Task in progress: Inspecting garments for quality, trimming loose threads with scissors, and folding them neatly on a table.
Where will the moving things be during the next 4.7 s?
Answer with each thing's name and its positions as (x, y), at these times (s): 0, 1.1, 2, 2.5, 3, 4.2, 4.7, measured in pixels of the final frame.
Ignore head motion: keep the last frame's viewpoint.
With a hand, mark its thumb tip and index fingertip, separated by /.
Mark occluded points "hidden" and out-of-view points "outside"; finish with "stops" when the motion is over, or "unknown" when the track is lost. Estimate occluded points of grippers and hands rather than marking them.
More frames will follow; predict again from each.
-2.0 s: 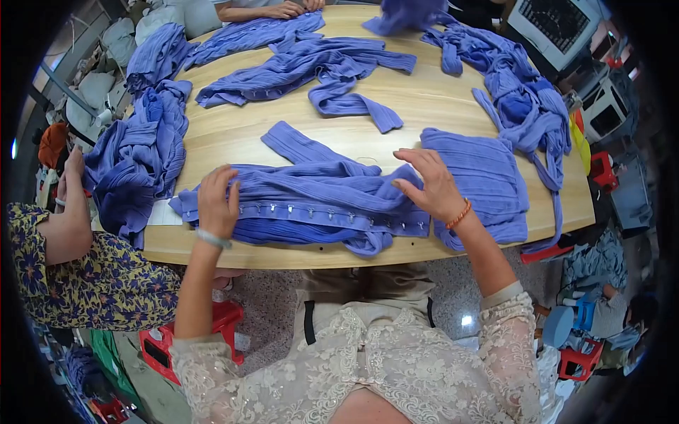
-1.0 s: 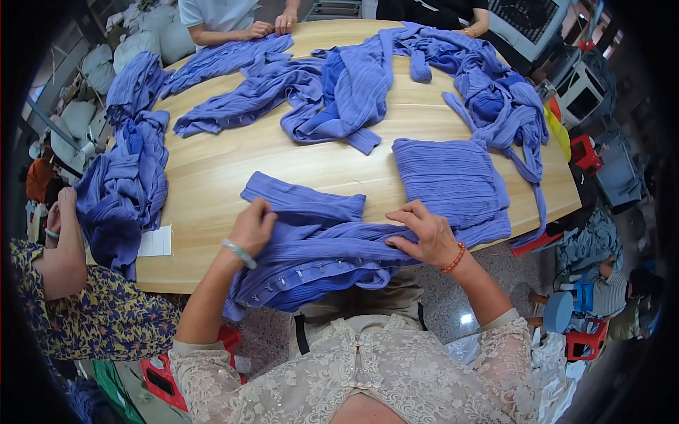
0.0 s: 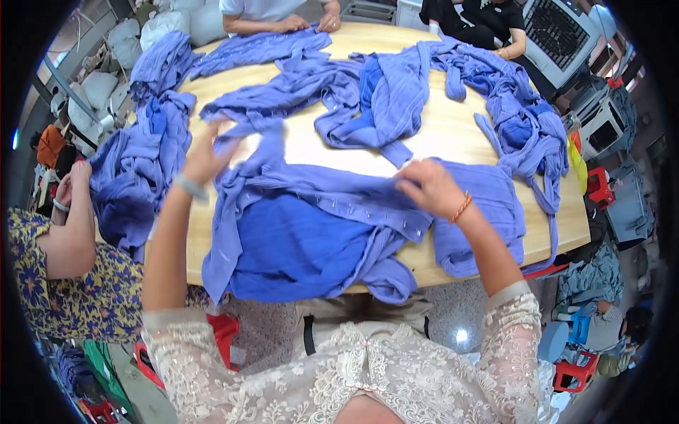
purple ribbed cardigan: (308, 228) (261, 354) (218, 191) (280, 39) (285, 75) stops
purple ribbed cardigan: (387, 98) (387, 98) (387, 98) (387, 98) (386, 136) (345, 172) (358, 228)
left hand: (237, 146)/(226, 120) outside/(230, 406) (101, 140)/(112, 117) (196, 104)/(180, 88) (360, 212)/(370, 176) (299, 241)/(312, 220) (317, 304)/(331, 292)
right hand: (401, 188)/(399, 178) (275, 277)/(265, 209) (360, 301)/(317, 270) (369, 47)/(364, 16) (366, 204)/(371, 190) (389, 141)/(387, 133) (312, 185)/(300, 166)

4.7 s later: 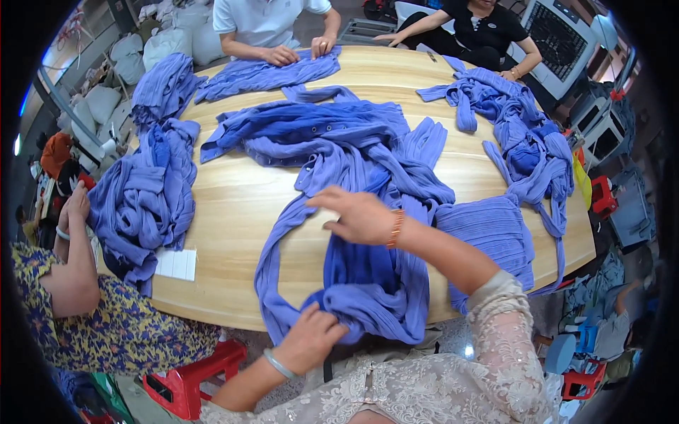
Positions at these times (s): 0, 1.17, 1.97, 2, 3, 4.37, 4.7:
purple ribbed cardigan: (373, 273) (301, 266) (316, 279) (316, 277) (326, 253) (333, 249) (328, 250)
purple ribbed cardigan: (339, 167) (339, 167) (339, 167) (339, 167) (339, 167) (380, 139) (367, 129)
left hand: (331, 341)/(346, 330) (198, 286)/(199, 279) (260, 285)/(259, 273) (253, 282)/(254, 271) (282, 284)/(286, 268) (261, 282)/(258, 252) (264, 284)/(264, 258)
right hand: (326, 227)/(314, 207) (385, 220)/(384, 212) (438, 225)/(436, 217) (438, 218)/(436, 210) (411, 161)/(391, 143) (442, 154)/(446, 138) (440, 189)/(436, 177)

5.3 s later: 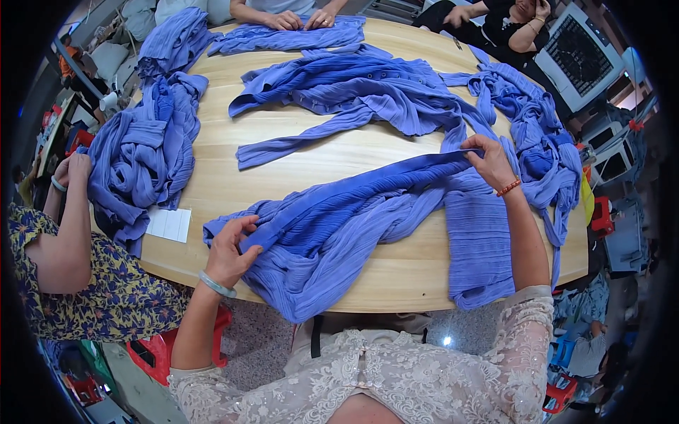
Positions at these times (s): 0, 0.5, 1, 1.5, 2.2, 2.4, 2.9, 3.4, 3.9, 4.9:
purple ribbed cardigan: (329, 228) (329, 233) (325, 233) (349, 201) stops
left hand: (259, 249)/(255, 218) (207, 278)/(212, 268) (209, 279)/(209, 272) (295, 286)/(284, 244) (295, 242)/(305, 207) (318, 226)/(327, 188) (347, 249)/(348, 204) (345, 264)/(333, 212) (345, 257)/(335, 209) (353, 244)/(341, 202)
right hand: (468, 154)/(464, 147) (469, 171)/(465, 172) (456, 192)/(450, 193) (366, 216)/(361, 189) (539, 288)/(545, 282) (507, 310)/(507, 304) (408, 283)/(409, 278) (408, 227)/(408, 222) (414, 246)/(420, 239) (494, 335)/(486, 330)

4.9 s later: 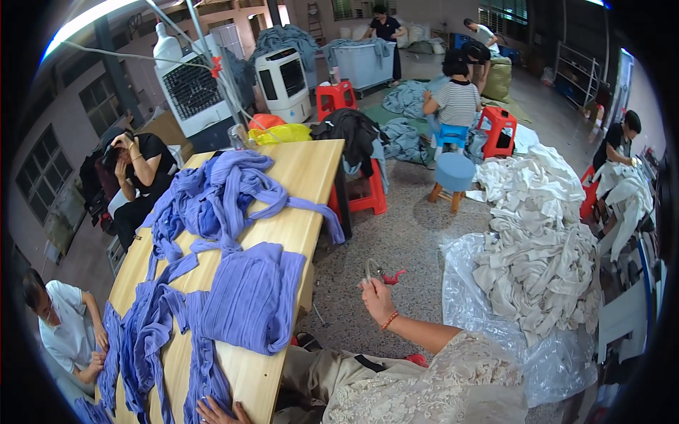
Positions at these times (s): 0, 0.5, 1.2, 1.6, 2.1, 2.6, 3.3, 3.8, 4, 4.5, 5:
red air blow gun with long metal nozzle: (388, 279) (289, 231) (190, 408) (244, 369) (231, 382) (224, 399) outside (219, 402) (218, 414) (229, 402) (220, 387)
left hand: (237, 404)/(207, 400) (241, 362)/(288, 334) (209, 398)/(206, 376) (288, 361)/(291, 352) (257, 396)/(250, 387) outside outside outside outside outside (255, 418)/(220, 412)
right hand: (364, 280)/(360, 287) (364, 364)/(352, 360) (306, 380)/(279, 351) (296, 367)/(269, 355) (252, 378)/(224, 374) (233, 394)/(223, 392) (219, 421)/(211, 414) (227, 399)/(217, 393) (226, 410)/(218, 402) (237, 399)/(230, 393) (230, 385)/(223, 375)

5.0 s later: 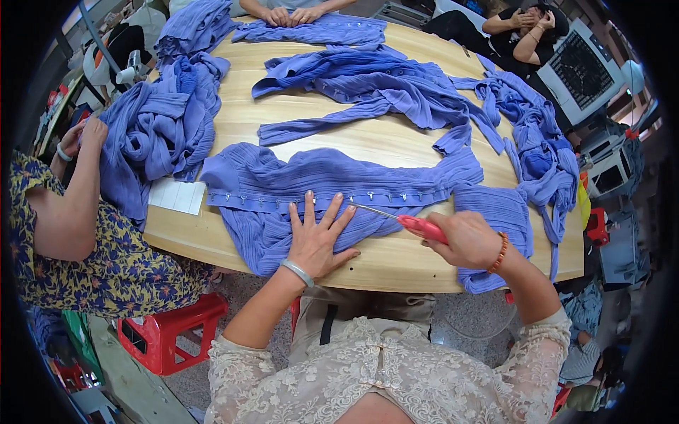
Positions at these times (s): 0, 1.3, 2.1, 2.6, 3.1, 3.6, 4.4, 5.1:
red air blow gun with long metal nozzle: (414, 225) (385, 232) (416, 248) (453, 257) (458, 255) (468, 265) hidden hidden
left hand: (355, 253)/(352, 208) (342, 250)/(341, 209) (368, 254)/(369, 218) (395, 253)/(400, 222) (395, 253)/(400, 222) (409, 248)/(413, 213) (358, 254)/(370, 231) unknown
right hand: (427, 243)/(431, 228) (403, 254)/(406, 237) (429, 268)/(436, 254) (459, 275)/(464, 263) (462, 273)/(468, 264) (471, 283)/(479, 275) (349, 329)/(342, 307) (393, 217)/(397, 212)

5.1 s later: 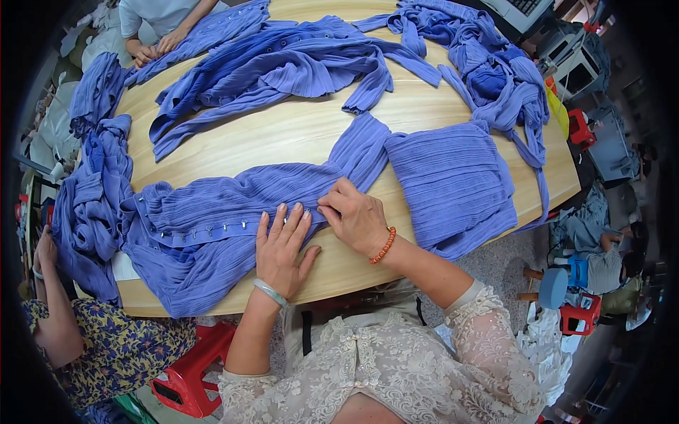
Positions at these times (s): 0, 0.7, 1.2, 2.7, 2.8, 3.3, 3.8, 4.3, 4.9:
purple ribbed cardigan: (231, 223) (231, 223) (231, 223) (263, 235) (261, 236) (262, 229) (224, 215) (217, 232) (251, 240)
right hand: (322, 210)/(326, 202) (384, 226)/(379, 233) (445, 281)/(451, 280) (378, 215)/(363, 202) (379, 214)/(363, 202) (367, 134)/(358, 135) (316, 195)/(301, 160) (357, 212)/(332, 207) (408, 257)/(390, 251)

